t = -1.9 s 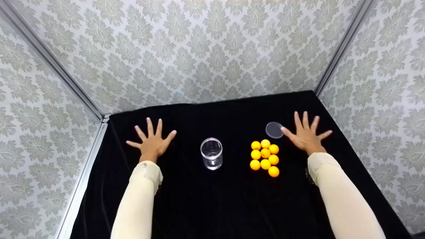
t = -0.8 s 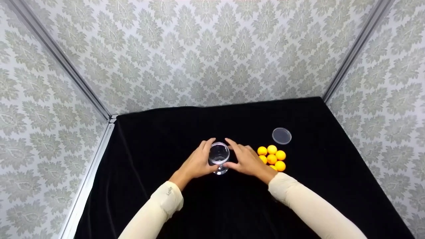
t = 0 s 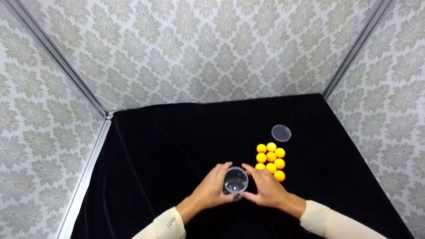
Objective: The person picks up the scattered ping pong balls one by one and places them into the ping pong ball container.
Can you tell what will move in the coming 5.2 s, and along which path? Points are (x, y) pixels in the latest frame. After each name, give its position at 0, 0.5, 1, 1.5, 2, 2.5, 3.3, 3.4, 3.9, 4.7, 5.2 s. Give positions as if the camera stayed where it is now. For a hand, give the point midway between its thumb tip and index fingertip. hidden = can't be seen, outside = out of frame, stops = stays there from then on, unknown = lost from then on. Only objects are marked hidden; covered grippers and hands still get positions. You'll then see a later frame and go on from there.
clear plastic container: (235, 183) (235, 184) (235, 184) (229, 168) stops
orange ping pong ball: (280, 176) (280, 176) (280, 176) (280, 176) (280, 176) (280, 176) (279, 176) (279, 176) (274, 169) (232, 163) (230, 164)
left hand: (230, 177) (230, 179) (230, 184) (226, 169) (223, 168) (223, 163) stops
right hand: (238, 178) (244, 177) (269, 173) (270, 173) (270, 174) (271, 174) (274, 175) (274, 175) (268, 168) (227, 162) (225, 163)

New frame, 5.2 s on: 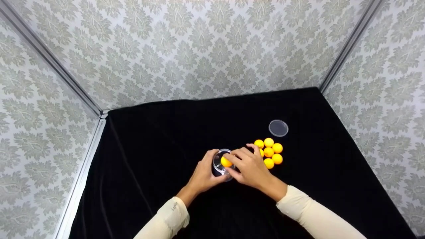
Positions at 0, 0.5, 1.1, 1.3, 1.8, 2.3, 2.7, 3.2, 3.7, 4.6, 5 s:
orange ping pong ball: (226, 161) (224, 172) stops
orange ping pong ball: (277, 159) (277, 159) (277, 159) (277, 159) (277, 159) (277, 159) (277, 158) (277, 158) (278, 156) (255, 148) (238, 153)
right hand: (222, 160) (222, 160) (241, 150) (255, 145) (275, 151) (273, 157) (272, 158) (271, 158) (272, 155) (250, 147) (233, 152)

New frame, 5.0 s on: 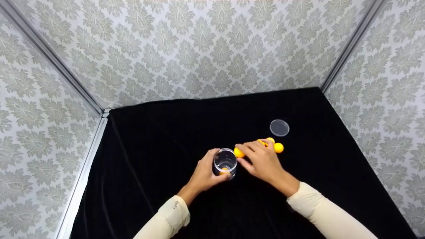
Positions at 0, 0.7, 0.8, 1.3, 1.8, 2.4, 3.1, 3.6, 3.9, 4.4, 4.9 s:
orange ping pong ball: (239, 152) (226, 159) (226, 159) (225, 162) stops
right hand: (234, 151) (221, 158) (221, 158) (221, 158) (223, 157) (247, 148) (263, 156) stops

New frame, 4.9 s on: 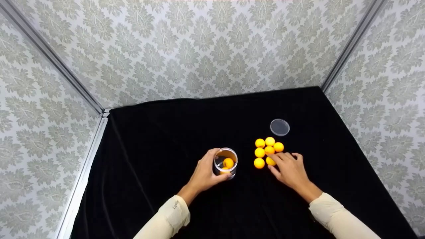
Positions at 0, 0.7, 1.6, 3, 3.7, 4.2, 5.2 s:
orange ping pong ball: (271, 160) (260, 153) (230, 156) (220, 163) stops
right hand: (264, 159) (254, 151) (224, 154) (224, 154) (236, 151) (247, 153) (254, 159)

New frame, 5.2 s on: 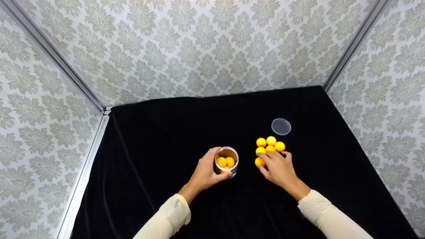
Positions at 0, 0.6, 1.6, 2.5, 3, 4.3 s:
orange ping pong ball: (260, 162) (260, 162) (255, 158) (240, 153) (229, 156) (231, 164)
right hand: (255, 158) (254, 160) (250, 156) (233, 152) (223, 155) (226, 154)

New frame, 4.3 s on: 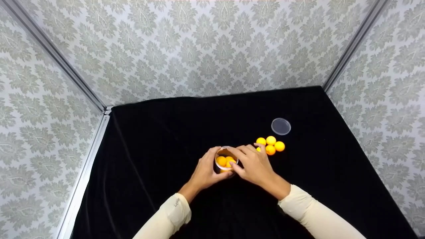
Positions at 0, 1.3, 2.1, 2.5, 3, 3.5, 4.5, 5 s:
orange ping pong ball: (280, 146) hidden (279, 146) (279, 146) (279, 146) (279, 143) (239, 147) (226, 156)
right hand: (226, 154) (259, 139) (274, 141) (273, 144) (273, 144) (273, 141) (233, 145) (220, 155)

